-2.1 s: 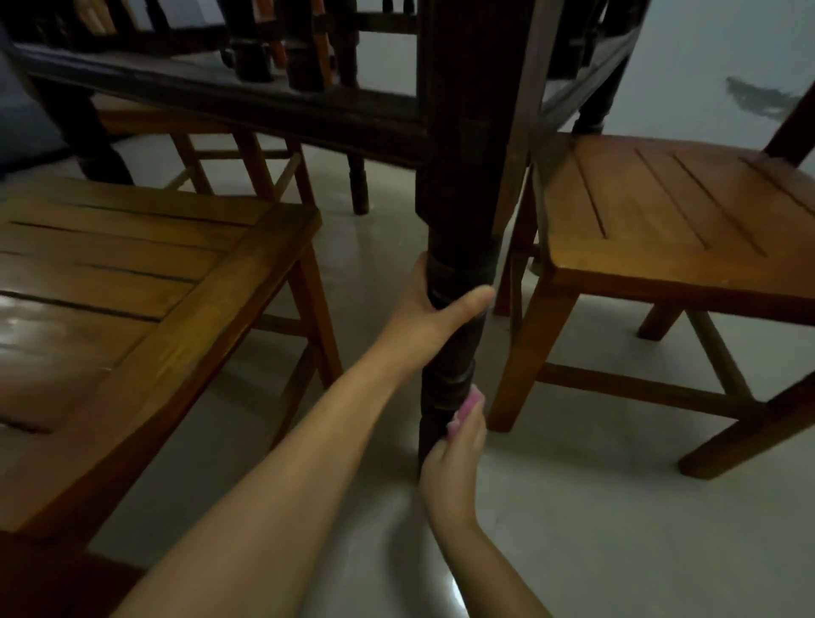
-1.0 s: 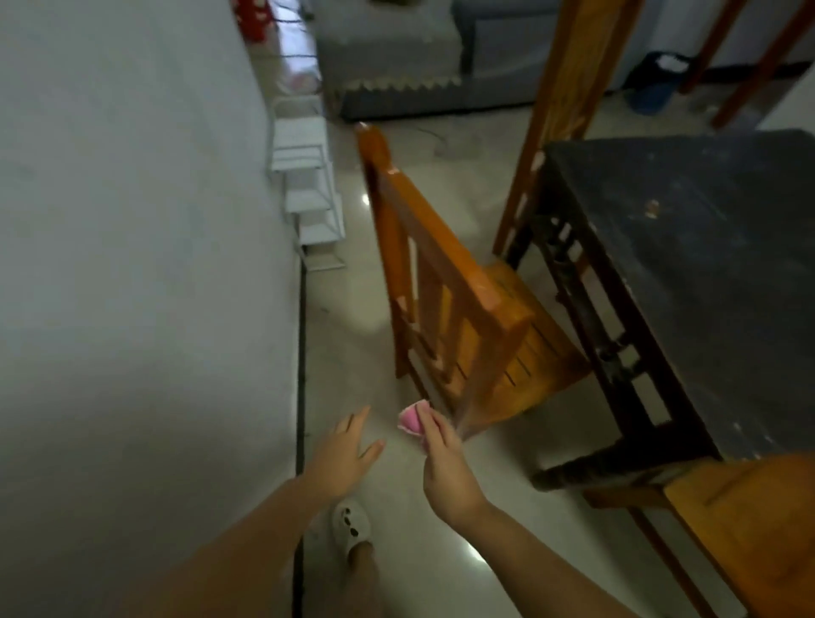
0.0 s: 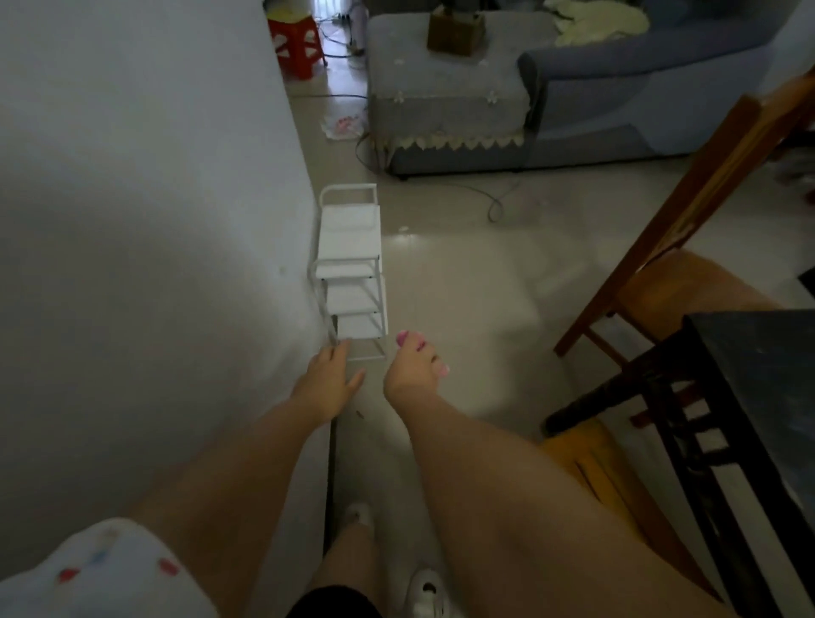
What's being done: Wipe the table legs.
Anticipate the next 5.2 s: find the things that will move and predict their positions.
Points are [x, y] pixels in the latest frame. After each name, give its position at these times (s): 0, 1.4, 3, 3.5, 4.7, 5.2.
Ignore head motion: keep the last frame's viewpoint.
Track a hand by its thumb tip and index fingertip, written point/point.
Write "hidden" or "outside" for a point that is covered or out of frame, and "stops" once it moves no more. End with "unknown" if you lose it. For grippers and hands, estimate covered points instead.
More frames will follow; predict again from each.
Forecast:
pink rag: [410, 340] [602, 333] [567, 412] [575, 394] hidden [578, 419]
left hand: [362, 367]/[346, 336] [622, 284]/[645, 298] [616, 387]/[641, 401] stops
right hand: [406, 364]/[416, 341] [603, 329]/[615, 351] [563, 405]/[573, 418] [575, 394]/[584, 396] [592, 380]/[602, 396] [558, 401]/[559, 410]

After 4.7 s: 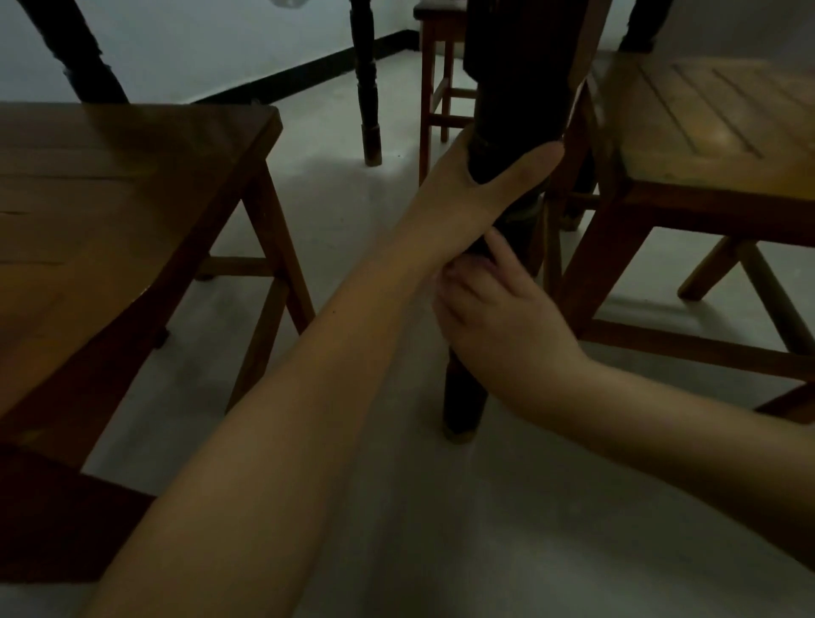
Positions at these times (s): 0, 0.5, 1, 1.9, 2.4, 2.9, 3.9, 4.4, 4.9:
pink rag: hidden [433, 374] [456, 448] [498, 316] [514, 344] [505, 372] [498, 283] [516, 287] [677, 263]
left hand: [548, 155]/[510, 126] [554, 154]/[505, 124] [549, 157]/[502, 126] [554, 153]/[515, 126] [551, 152]/[513, 126] [554, 154]/[515, 128] [555, 152]/[514, 127] [546, 152]/[516, 124] [543, 119]/[472, 138]
right hand: [468, 305]/[459, 285] [434, 428]/[434, 422] [452, 435]/[438, 425] [486, 342]/[521, 295] [503, 341]/[501, 306] [493, 366]/[487, 352] [475, 333]/[507, 265] [512, 304]/[524, 255] [780, 183]/[741, 102]

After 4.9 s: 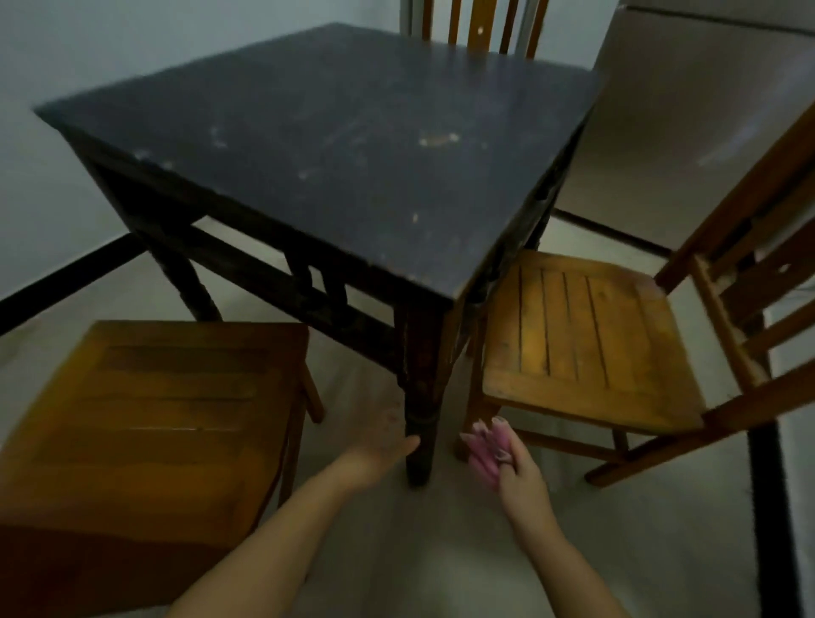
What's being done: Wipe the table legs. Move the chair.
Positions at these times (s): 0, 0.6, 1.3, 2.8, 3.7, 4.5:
pink rag: [488, 451] [477, 163] [415, 180] [430, 179] stops
wooden slat-back chair: [159, 446] [159, 446] [159, 446] outside outside outside
left hand: [417, 436]/[401, 409] [392, 166]/[390, 150] [345, 173]/[325, 134] unknown
right hand: [495, 454]/[489, 418] [493, 121]/[478, 69] [425, 146]/[392, 76] unknown

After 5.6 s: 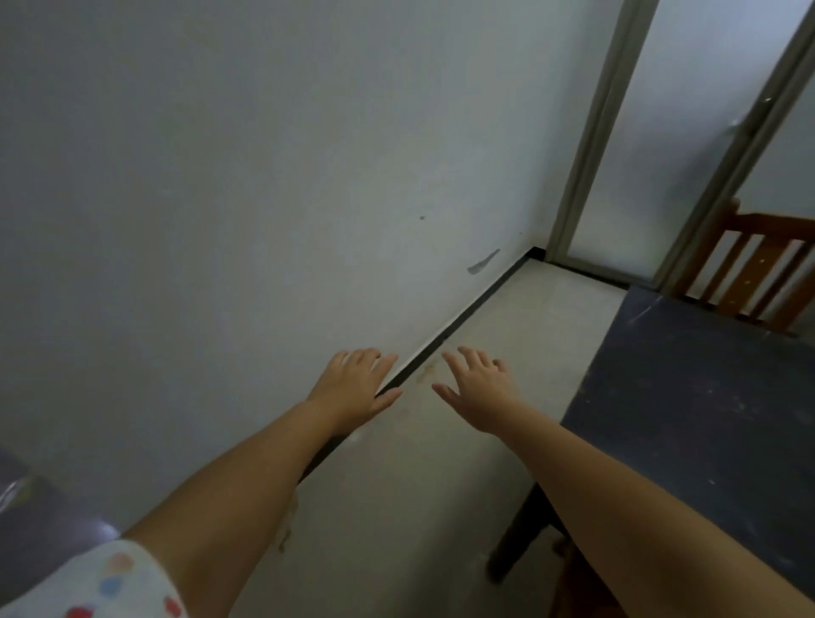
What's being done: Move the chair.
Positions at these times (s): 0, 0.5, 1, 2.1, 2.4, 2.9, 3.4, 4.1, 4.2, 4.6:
wooden slat-back chair: [758, 270] [758, 270] [758, 270] [758, 270] [758, 270] [758, 270] [752, 270] [744, 288] [744, 290] [754, 306]
left hand: [399, 386]/[392, 345] [426, 267]/[429, 251] [469, 211]/[470, 206] [611, 163]/[618, 166] [649, 153]/[659, 157] [749, 181]/[769, 180] outside [792, 222]/[810, 234] [796, 224]/[814, 237] outside
right hand: [433, 380]/[446, 347] [463, 282]/[475, 266] [499, 230]/[510, 222] [635, 183]/[648, 181] [669, 174]/[684, 172] [762, 189]/[784, 192] [810, 216]/outside [773, 220]/[757, 226] [777, 221]/[760, 227] [800, 232]/[778, 238]

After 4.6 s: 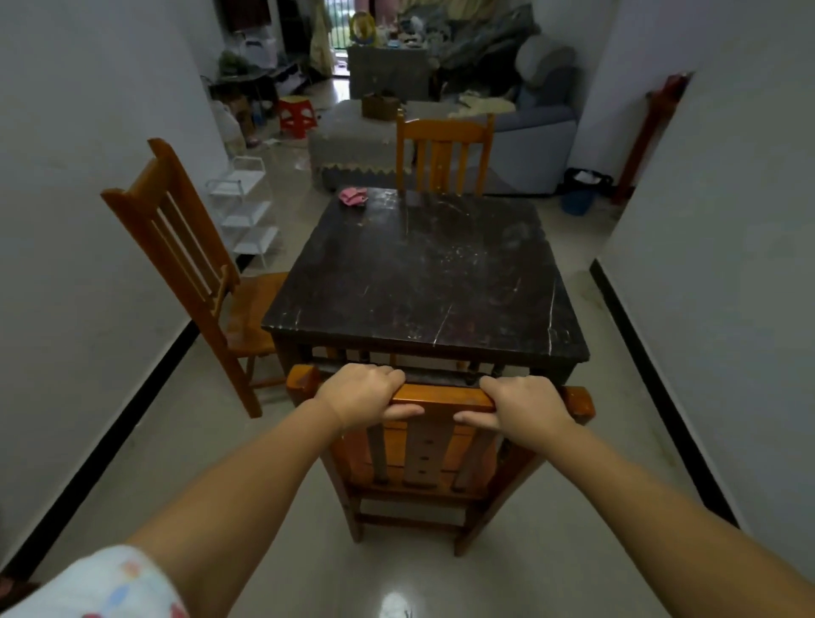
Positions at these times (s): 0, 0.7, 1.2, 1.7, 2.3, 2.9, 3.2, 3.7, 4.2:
wooden slat-back chair: [429, 446] [433, 388] [488, 455] stops
wooden slat-back chair: [204, 274] [204, 274] [204, 274] [204, 274] [204, 274] [209, 261] [217, 265] [230, 268] [268, 284]
left hand: [423, 403]/[397, 380] [430, 329]/[408, 319] [339, 267]/[325, 237] [105, 275]/[88, 254] [65, 178]/[57, 161] [146, 183]/[163, 167] [150, 187]/[158, 174] [144, 172]/[164, 172] [190, 180]/[207, 175]
right hand: [454, 411]/[482, 394] [455, 338]/[485, 329] [364, 277]/[368, 258] [145, 264]/[151, 248] [102, 175]/[115, 168] [136, 183]/[152, 183] [144, 192]/[154, 187] [145, 185]/[159, 183] [186, 184]/[198, 188]

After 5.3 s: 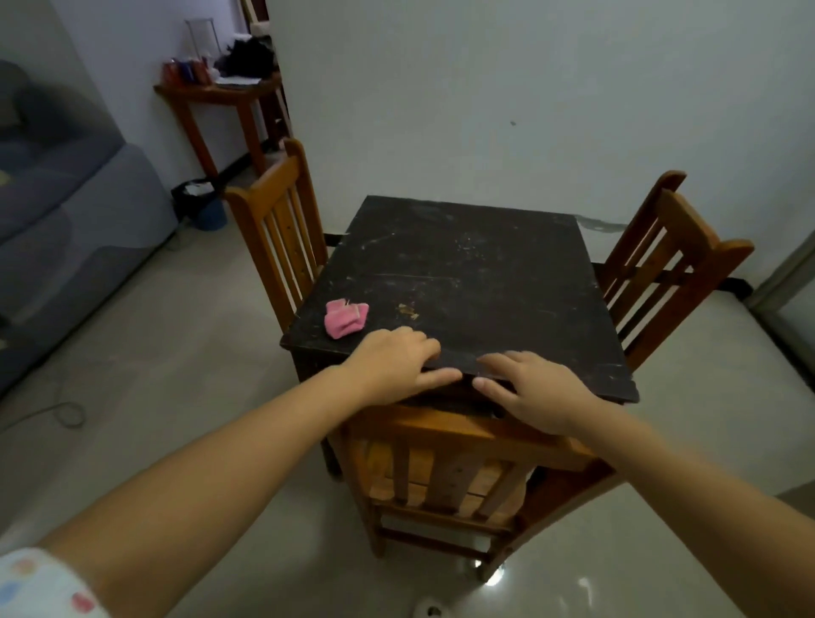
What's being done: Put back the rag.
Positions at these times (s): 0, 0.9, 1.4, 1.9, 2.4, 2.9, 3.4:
pink rag: [345, 317] [336, 312] [338, 310] [170, 266] outside outside outside
left hand: [459, 371]/[434, 355] [307, 327]/[313, 312] [302, 331]/[308, 324] [126, 305]/[120, 301] outside outside outside
right hand: [471, 378]/[470, 354] [318, 317]/[330, 294] [333, 308]/[328, 297] [168, 262]/[161, 260] outside outside outside

